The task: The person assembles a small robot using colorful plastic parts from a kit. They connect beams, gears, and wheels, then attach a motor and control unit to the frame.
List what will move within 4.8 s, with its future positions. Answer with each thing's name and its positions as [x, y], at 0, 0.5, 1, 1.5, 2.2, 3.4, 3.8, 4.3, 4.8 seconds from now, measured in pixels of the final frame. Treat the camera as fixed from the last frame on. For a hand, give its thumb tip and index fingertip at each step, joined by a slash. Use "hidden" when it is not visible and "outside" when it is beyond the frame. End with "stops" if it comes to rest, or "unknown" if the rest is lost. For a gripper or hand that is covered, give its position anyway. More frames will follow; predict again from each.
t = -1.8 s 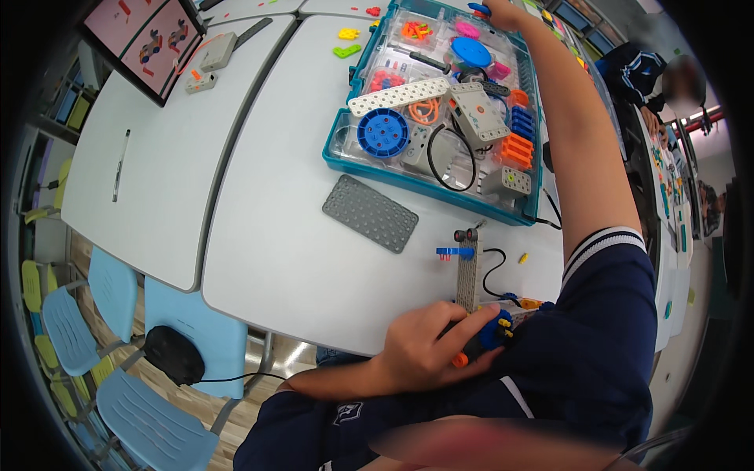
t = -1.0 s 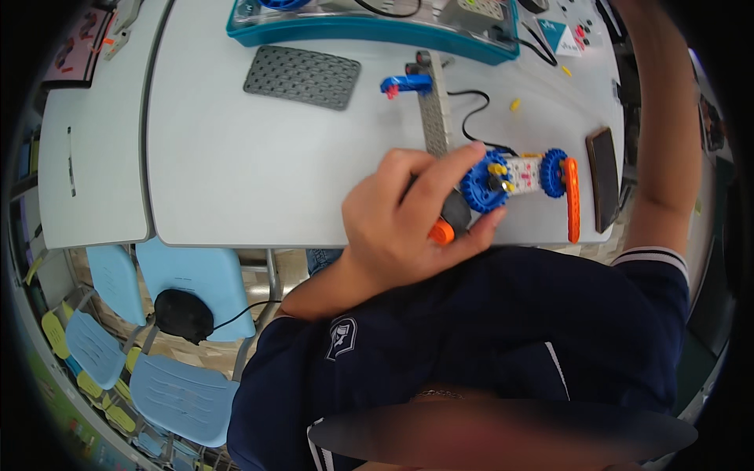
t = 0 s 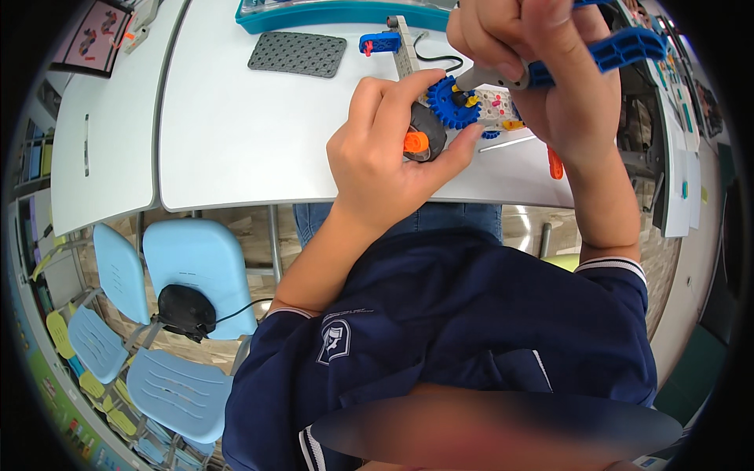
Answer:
blue-handled pin pliers: [536, 68] [602, 27] [557, 7] outside hidden outside outside [559, 59] [559, 85]
robot chassis with blue gears: [485, 108] [486, 103] [485, 104] [480, 103] [480, 108] [491, 125] [494, 124] [494, 116] [494, 116]
gray wheel with white hub: [424, 133] [421, 129] [421, 132] [411, 132] [410, 138] [439, 164] [437, 162] [430, 145] [429, 136]
short orange beam: [415, 142] [412, 139] [409, 141] [399, 140] [397, 148] [428, 180] [428, 180] [419, 161] [420, 147]
yellow connector pin: [457, 87] [536, 43] hidden hidden [510, 3] hidden hidden hidden hidden
left hand: [461, 128]/[432, 78] [468, 123]/[437, 76] [462, 125]/[434, 78] [459, 123]/[429, 73] [458, 132]/[430, 77] [472, 159]/[450, 102] [470, 156]/[452, 97] [470, 142]/[447, 85] [476, 132]/[449, 79]

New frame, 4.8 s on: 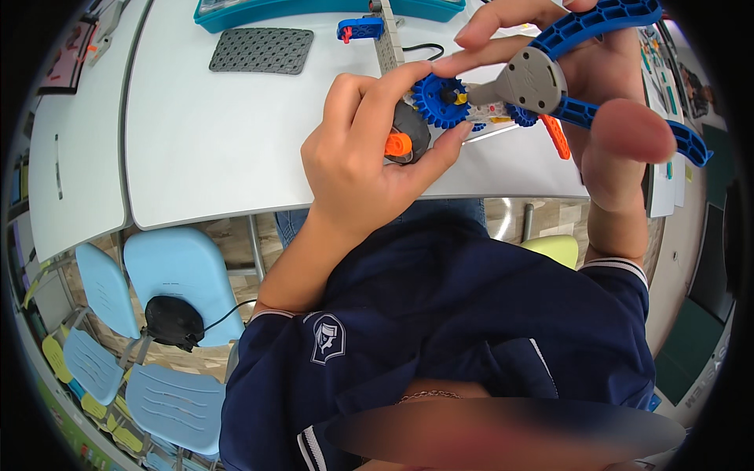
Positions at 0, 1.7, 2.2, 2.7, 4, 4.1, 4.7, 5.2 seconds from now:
blue-handled pin pliers: [560, 82] hidden hidden hidden hidden hidden hidden outside
gray wheel with white hub: [406, 132] [410, 140] [418, 151] [437, 169] [407, 167] [405, 165] [346, 129] [286, 93]
short orange beam: [397, 145] [400, 157] [406, 166] [426, 181] [395, 183] [393, 181] [321, 140] [281, 87]
yellow connector pin: [522, 23] [522, 23] [522, 23] [522, 23] [522, 23] [522, 23] [522, 23] [546, 52]
left hand: [457, 125]/[427, 70] [441, 129]/[411, 75] [451, 145]/[424, 88] [464, 163]/[438, 98] [450, 153]/[430, 87] [449, 152]/[430, 87] [402, 112]/[338, 61] [338, 86]/[272, 63]

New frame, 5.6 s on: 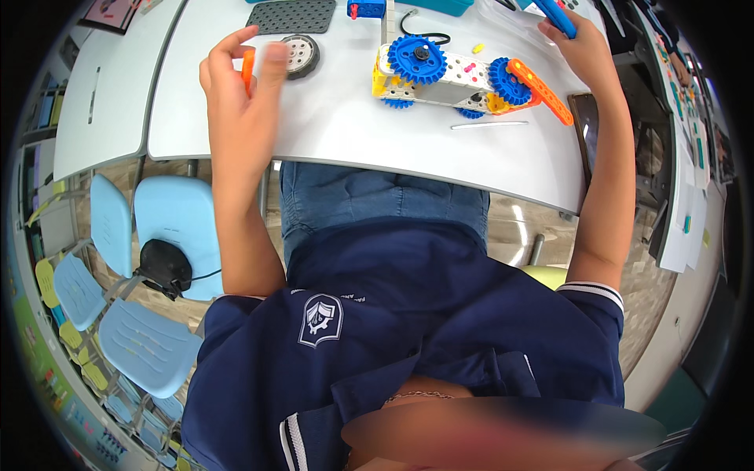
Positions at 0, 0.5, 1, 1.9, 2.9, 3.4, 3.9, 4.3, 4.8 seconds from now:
blue-handled pin pliers: [554, 15] [642, 174] [544, 183] [521, 190] [519, 65] [513, 31] [516, 43] [646, 138] [538, 167]
short orange beam: [247, 68] [413, 122] [444, 154] [460, 142] [447, 138] [443, 131] [440, 116] [458, 106] [471, 116]
yellow connector pin: [566, 78] [589, 135] [483, 135] [484, 128] [455, 128] [452, 112] [451, 93] [472, 85] [492, 91]
yellow connector pin: [478, 48] [478, 48] [478, 48] [478, 48] [478, 48] [478, 48] [533, 63] [598, 92] [496, 111]
left hand: [276, 43]/[257, 32] [403, 128]/[428, 145] [468, 147]/[480, 143] [468, 159]/[467, 149] [444, 155]/[463, 143] [442, 153]/[461, 134] [437, 141]/[460, 130] [458, 133]/[476, 116] [473, 143]/[486, 109]
right hand: [542, 21]/[551, 17] [602, 115]/[593, 102] [482, 130]/[497, 122] [490, 124]/[503, 124] outside [487, 47]/[492, 37] [506, 50]/[507, 37] [591, 91]/[598, 72] [498, 113]/[513, 105]

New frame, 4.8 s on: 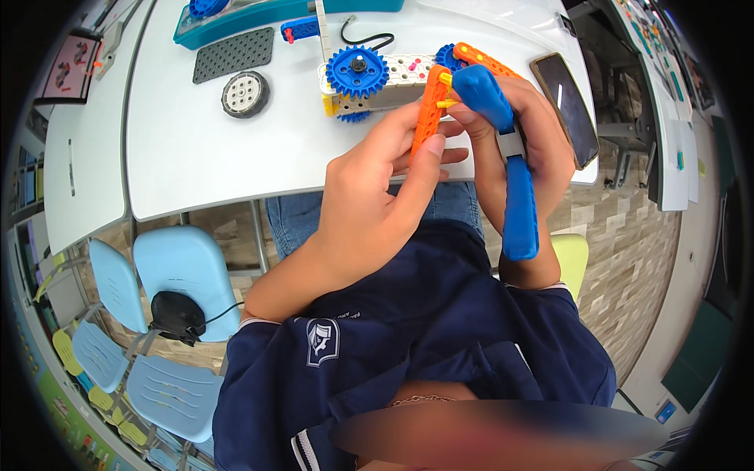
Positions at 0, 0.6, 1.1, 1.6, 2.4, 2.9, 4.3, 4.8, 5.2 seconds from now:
blue-handled pin pliers: [509, 147] [507, 156] [515, 187] [553, 185] [612, 133] [558, 173] [573, 180] stops
short orange beam: [429, 112] [435, 128] [468, 135] [484, 138] outside outside outside outside outside
yellow connector pin: [447, 79] [456, 97] [488, 122] [508, 132] outside outside outside outside outside
yellow connector pin: [447, 104] [451, 115] [474, 130] [500, 148] outside outside outside outside outside
left hand: [436, 140]/[443, 100] [443, 159]/[443, 114] [462, 174]/[453, 127] [462, 172]/[464, 118] unknown
right hand: [455, 102]/[468, 90] [462, 120]/[471, 104] [491, 143]/[495, 132] [472, 151]/[503, 144] [591, 108]/[598, 108] [554, 152]/[559, 148] [567, 162]/[575, 158] stops

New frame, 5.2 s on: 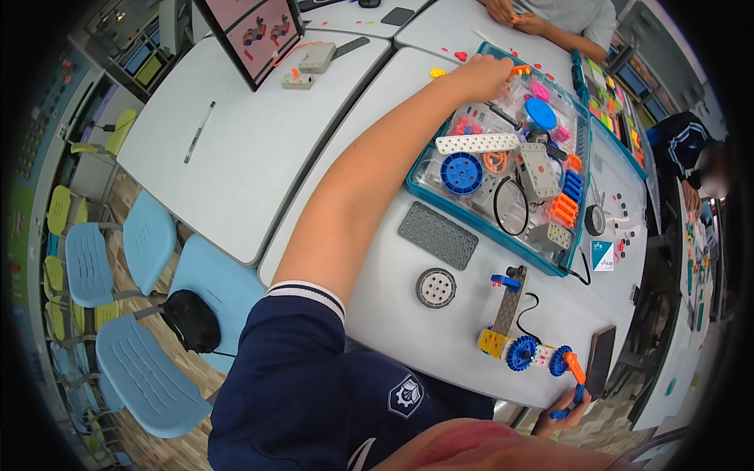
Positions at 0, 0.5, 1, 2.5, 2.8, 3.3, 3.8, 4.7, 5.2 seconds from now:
blue-handled pin pliers: [571, 404] [570, 405] [560, 404] [572, 429] [603, 395] [599, 371] [579, 378] [603, 382] [563, 395]
short orange beam: [518, 71] [516, 65] [496, 19] [556, 384] [544, 384] [549, 379] [551, 388] [541, 387] [523, 149]
yellow connector pin: [525, 69] [525, 65] [500, 15] [558, 371] [548, 371] [553, 361] [554, 370] [555, 371] hidden
yellow connector pin: [518, 71] [518, 65] hidden [552, 380] [541, 380] [549, 370] [550, 379] [546, 380] hidden
small red pin: hidden hidden hidden [571, 417] [595, 389] [584, 374] [579, 382] [569, 397] hidden
left hand: [502, 90]/[502, 79] [504, 81]/[501, 72] [504, 34]/[491, 26] [562, 411]/[551, 402] [553, 398]/[539, 398] [551, 403]/[551, 390] [547, 418]/[555, 391] [542, 407]/[540, 402] [498, 59]/[489, 40]
right hand: [575, 392]/[581, 389] [575, 393]/[581, 389] [568, 390]/[573, 387] [557, 401]/[567, 402] [588, 373]/[591, 375] [583, 354]/[587, 354] [578, 365]/[587, 360] [583, 365]/[587, 362] [569, 375]/[576, 375]

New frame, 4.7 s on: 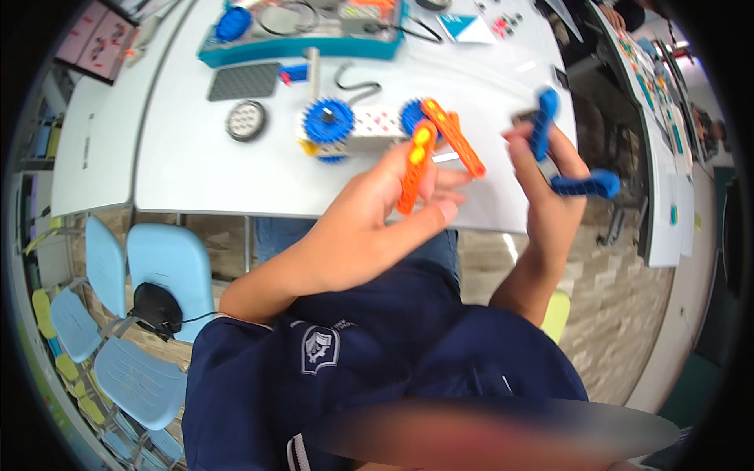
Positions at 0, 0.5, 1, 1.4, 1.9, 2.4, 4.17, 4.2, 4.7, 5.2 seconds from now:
blue-handled pin pliers: [554, 162] [521, 214] [517, 229] [518, 234] [516, 234] hidden [475, 11] [476, 14] [500, 14] [492, 23]
short orange beam: [416, 167] outside outside outside outside outside outside outside outside outside
yellow connector pin: [422, 135] hidden hidden hidden hidden hidden outside outside outside outside
yellow connector pin: [417, 154] hidden hidden hidden hidden hidden outside outside outside outside
small red pin: hidden hidden hidden hidden hidden hidden [421, 11] [422, 14] [438, 7] [437, 17]
left hand: [447, 205]/[427, 190] outside outside outside outside outside [433, 13]/[406, 0] [432, 10]/[406, 1] outside outside
right hand: [505, 146]/[511, 140] [517, 187]/[523, 181] [517, 192]/[522, 193] [517, 198]/[522, 197] [515, 199]/[521, 199] unknown

